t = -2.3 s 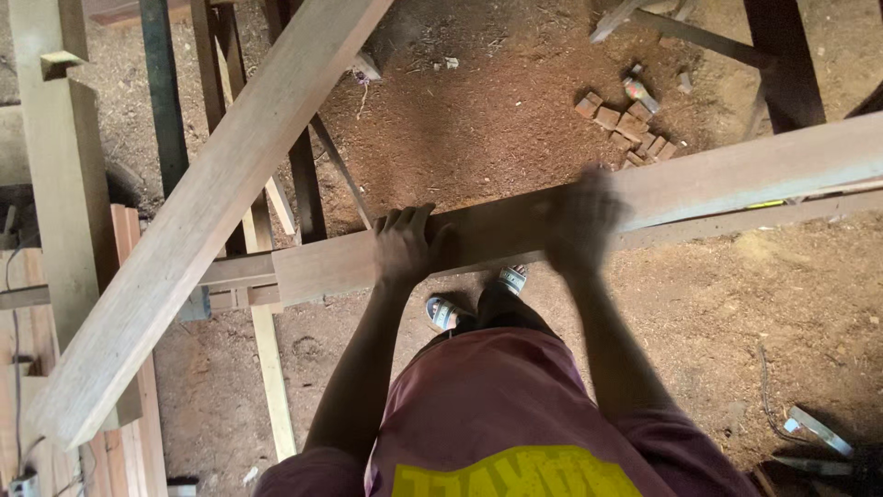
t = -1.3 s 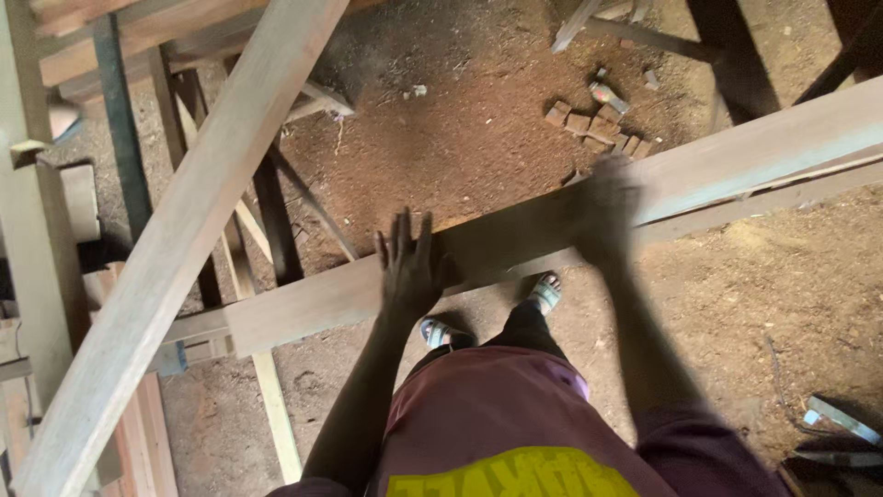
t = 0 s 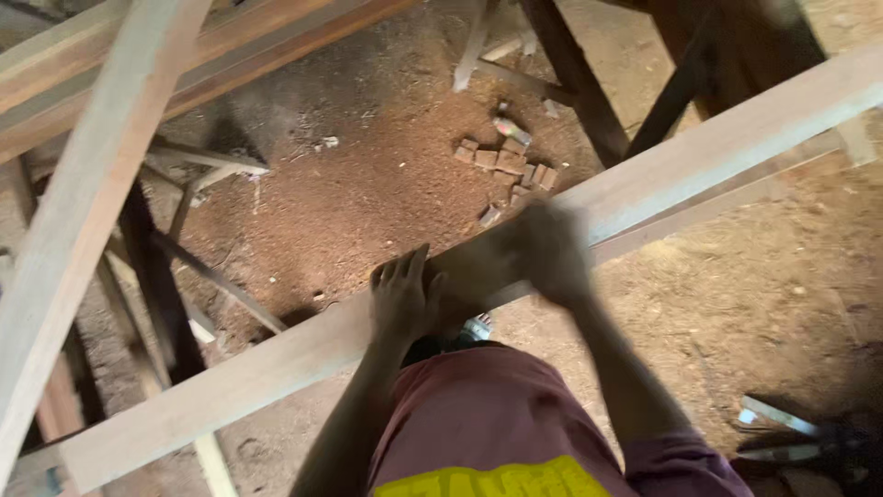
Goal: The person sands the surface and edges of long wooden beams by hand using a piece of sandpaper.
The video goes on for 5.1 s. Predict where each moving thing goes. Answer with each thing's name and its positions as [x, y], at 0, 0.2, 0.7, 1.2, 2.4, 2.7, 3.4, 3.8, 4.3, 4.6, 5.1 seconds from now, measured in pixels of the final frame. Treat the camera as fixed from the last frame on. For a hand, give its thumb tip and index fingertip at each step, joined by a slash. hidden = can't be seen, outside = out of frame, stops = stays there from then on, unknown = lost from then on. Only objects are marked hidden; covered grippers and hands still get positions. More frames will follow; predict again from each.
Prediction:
dark folded piece of sandpaper: [538, 235] [580, 215] [596, 217] [662, 185] [575, 226] [661, 164] [619, 196] [672, 161] [618, 181] hidden hidden
left hand: [446, 275]/[425, 242] [447, 280]/[427, 249] [457, 277]/[440, 244] [573, 243]/[551, 198] [554, 222]/[537, 195] [553, 224]/[536, 194] [557, 220]/[543, 194] [547, 216]/[538, 199] [555, 216]/[535, 197] [547, 213]/[529, 190] [518, 220]/[500, 203]
right hand: [527, 244]/[539, 203] [563, 222]/[581, 181] [579, 214]/[600, 175] [631, 197]/[644, 160] [576, 241]/[574, 195] [615, 190]/[626, 155] [597, 208]/[632, 171] [638, 185]/[661, 156] [578, 208]/[599, 157] unknown

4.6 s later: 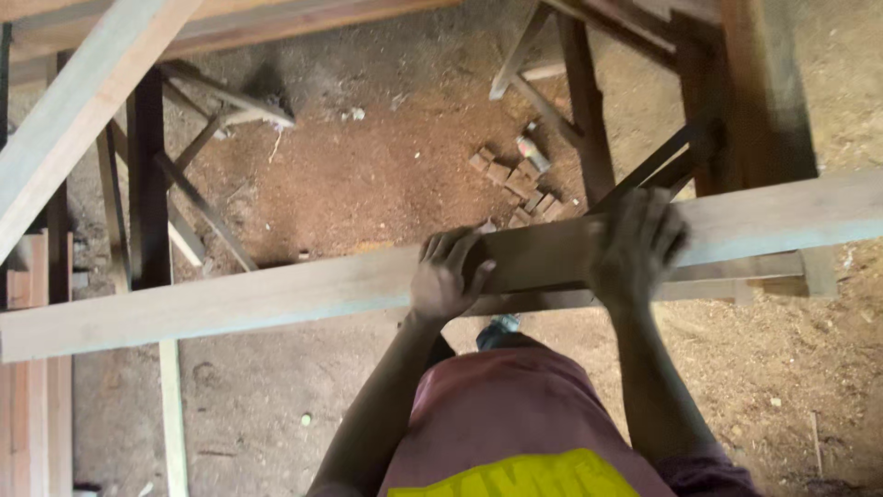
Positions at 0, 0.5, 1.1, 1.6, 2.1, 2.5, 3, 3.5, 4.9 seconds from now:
left hand: [484, 260]/[473, 232] [460, 256]/[450, 234] [452, 243]/[449, 234] [466, 252]/[453, 233] [443, 244]/[449, 227] [389, 263]/[363, 229] [362, 275]/[328, 232] [362, 273]/[340, 237] [396, 330]/[378, 262]

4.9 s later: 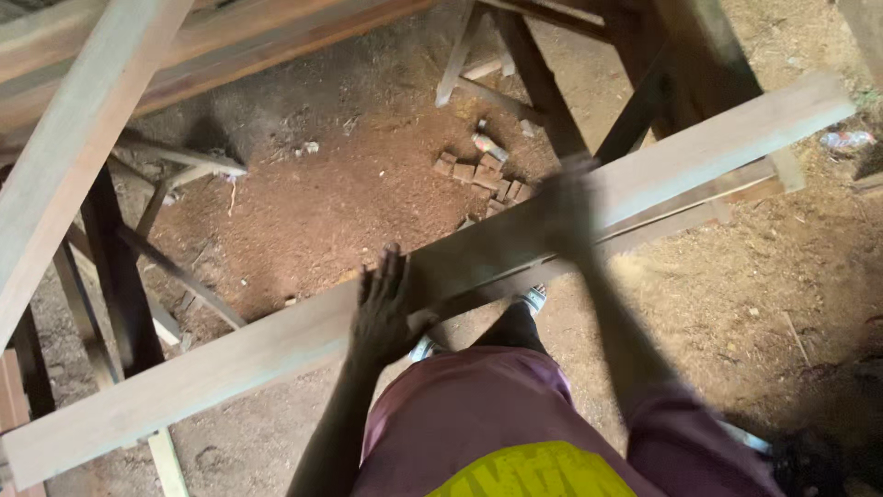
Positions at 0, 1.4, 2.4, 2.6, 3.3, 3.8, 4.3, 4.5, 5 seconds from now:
dark folded piece of sandpaper: [568, 196] [801, 108] [757, 127] [790, 103] [759, 133] [763, 144] [792, 100] [753, 144] [817, 113]
left hand: [440, 314]/[404, 255] [560, 210]/[531, 173] [678, 214]/[678, 162] [676, 215]/[677, 164] [665, 208]/[678, 164] [669, 204]/[679, 161] [673, 207]/[677, 162] [665, 205]/[676, 163] [667, 199]/[685, 159]
right hand: [525, 214]/[560, 168] [749, 125]/[790, 91] [742, 141]/[769, 98] [753, 132]/[787, 92] [743, 131]/[759, 100] [759, 141]/[780, 98] [743, 126]/[754, 118] [748, 138]/[754, 107] [746, 136]/[778, 82]

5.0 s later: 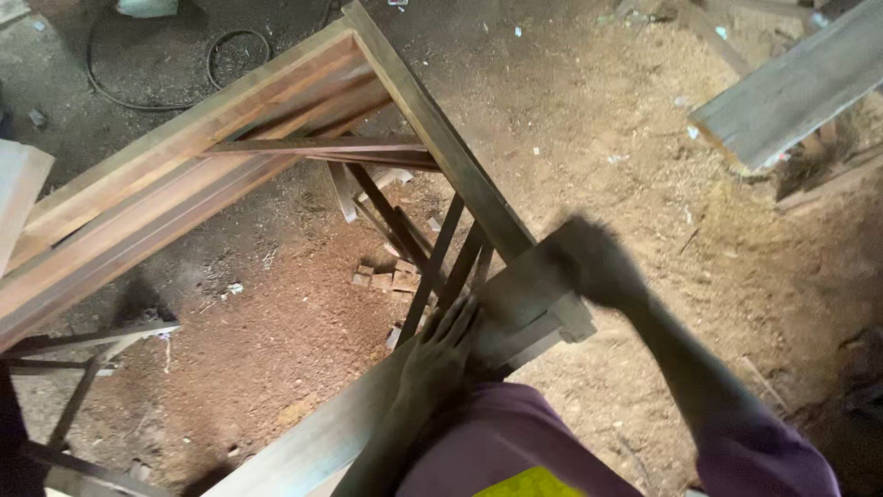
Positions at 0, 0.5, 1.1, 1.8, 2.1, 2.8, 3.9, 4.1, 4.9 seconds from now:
dark folded piece of sandpaper: [579, 246] [557, 233] [478, 319] [536, 235] [388, 324] [295, 394] [236, 440] [250, 435] [234, 453]
left hand: [470, 351]/[476, 309] [482, 357]/[474, 308] [465, 341]/[440, 290] [390, 366]/[331, 328] [340, 358]/[314, 330] [247, 424]/[212, 401] [159, 468]/[145, 441] [169, 461]/[145, 437] outside
right hand: [526, 276]/[535, 223] [523, 260]/[523, 223] [486, 314]/[476, 274] [489, 223]/[496, 188] [377, 316]/[372, 289] [288, 412]/[281, 391] [206, 455]/[189, 426] [219, 449]/[197, 413] [178, 451]/[178, 408]

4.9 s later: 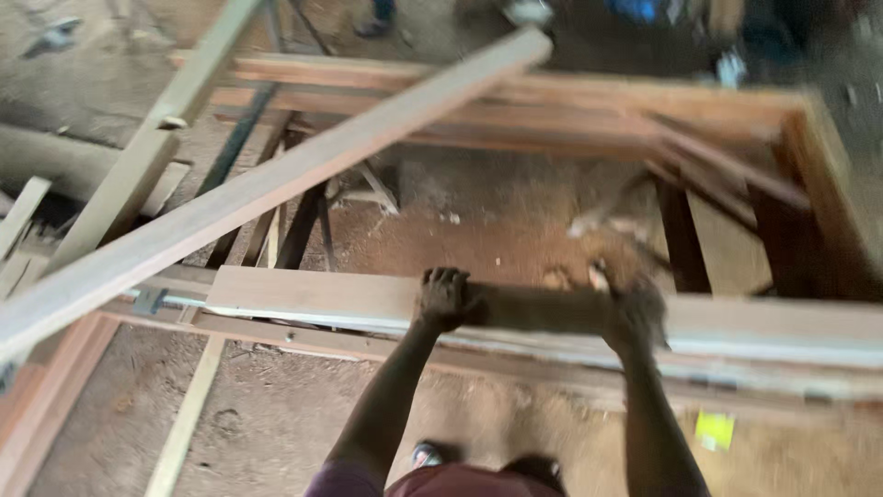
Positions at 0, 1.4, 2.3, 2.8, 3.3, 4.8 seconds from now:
dark folded piece of sandpaper: [632, 311] [499, 308] [617, 310] [607, 301] [385, 302] [429, 313]
left hand: [491, 294]/[472, 263] [469, 285]/[466, 275] [462, 283]/[462, 276] [447, 282]/[432, 244] [347, 275]/[331, 244] [299, 268]/[298, 277]
right hand: [588, 282]/[613, 257] [479, 296]/[491, 274] [575, 285]/[595, 274] [569, 277]/[584, 263] [363, 304]/[371, 287] [398, 289]/[418, 280]

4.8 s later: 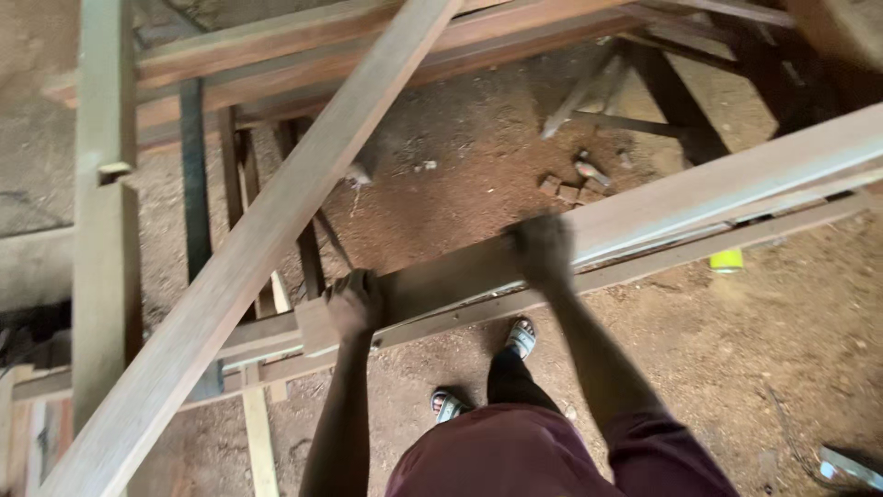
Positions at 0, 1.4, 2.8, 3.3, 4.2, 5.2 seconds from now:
dark folded piece of sandpaper: [535, 242] [320, 303] [334, 296] [353, 287] [423, 270] [460, 259]
left hand: [371, 254]/[369, 265] [374, 276]/[336, 251] [354, 287]/[356, 273] [357, 281]/[371, 271] [439, 279]/[432, 254] [488, 291]/[477, 260]
right hand: [492, 231]/[505, 214] [448, 207]/[466, 187] [446, 220]/[463, 216] [442, 217]/[467, 225] [448, 209]/[465, 215] [513, 202]/[492, 198]

